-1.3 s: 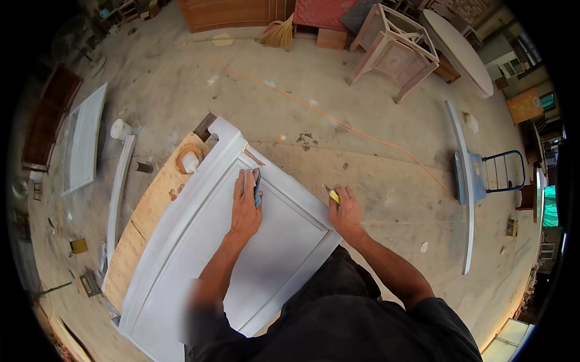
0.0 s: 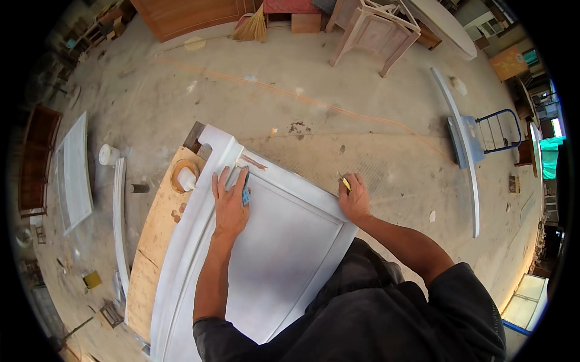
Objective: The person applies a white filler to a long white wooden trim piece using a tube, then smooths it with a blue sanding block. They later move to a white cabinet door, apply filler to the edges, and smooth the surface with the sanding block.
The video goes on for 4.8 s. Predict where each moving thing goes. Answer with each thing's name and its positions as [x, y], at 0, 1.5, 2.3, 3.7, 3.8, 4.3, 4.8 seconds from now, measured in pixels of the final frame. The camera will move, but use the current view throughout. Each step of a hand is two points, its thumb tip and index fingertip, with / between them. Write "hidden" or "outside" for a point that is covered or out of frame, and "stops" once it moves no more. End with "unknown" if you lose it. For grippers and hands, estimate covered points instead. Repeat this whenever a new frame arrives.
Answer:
blue sandpaper: [246, 194] [256, 183] [256, 175] [273, 200] [254, 188] [298, 206] [289, 183]
yellow utility knife: [346, 184] [347, 183] [347, 184] [345, 185] [346, 185] [343, 182] [335, 176]
left hand: [243, 188]/[241, 165] [259, 189]/[255, 163] [259, 183]/[248, 159] [263, 192]/[261, 169] [257, 187]/[254, 164] [293, 203]/[288, 180] [284, 189]/[268, 169]
right hand: [342, 183]/[343, 179] [342, 184]/[343, 181] [343, 183]/[344, 180] [340, 185]/[342, 182] [341, 185]/[343, 181] [338, 184]/[339, 180] [331, 181]/[331, 176]

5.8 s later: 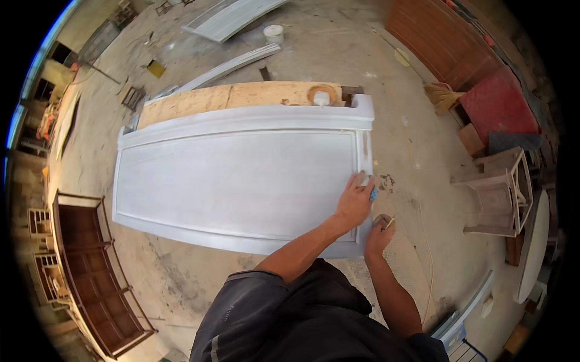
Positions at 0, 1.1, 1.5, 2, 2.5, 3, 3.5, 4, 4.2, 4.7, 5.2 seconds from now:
blue sandpaper: [372, 194] [208, 255] [210, 280] [217, 288] [224, 297] [232, 306] [224, 301] [169, 282] [151, 256] [156, 249] [167, 276]
yellow utility knife: [390, 223] [286, 200] [310, 110] [300, 96] [343, 82] [342, 75] [209, 109] [172, 143] [167, 145] [158, 230] [167, 267]
orange bowl with white squeeze bottle: [322, 96] [322, 96] [322, 96] [322, 96] [330, 98] [330, 86] [194, 125] [161, 158] [155, 161] [144, 164] [155, 161]
left hand: [367, 199]/[370, 177] [195, 247]/[198, 245] [198, 274]/[203, 278] [215, 292]/[219, 298] [217, 293]/[220, 299] [222, 302]/[227, 303] [212, 294]/[216, 294] [158, 267]/[164, 265] [142, 239]/[150, 237] [148, 228]/[156, 228] [154, 263]/[159, 262]
right hand: [382, 221]/[382, 217] [286, 201]/[283, 199] [309, 114]/[306, 107] [307, 102]/[308, 100] [341, 94]/[350, 93] [345, 85]/[354, 85] [212, 116]/[219, 117] [175, 149]/[180, 151] [166, 149]/[173, 145] [152, 222]/[156, 222] [165, 152]/[167, 152]

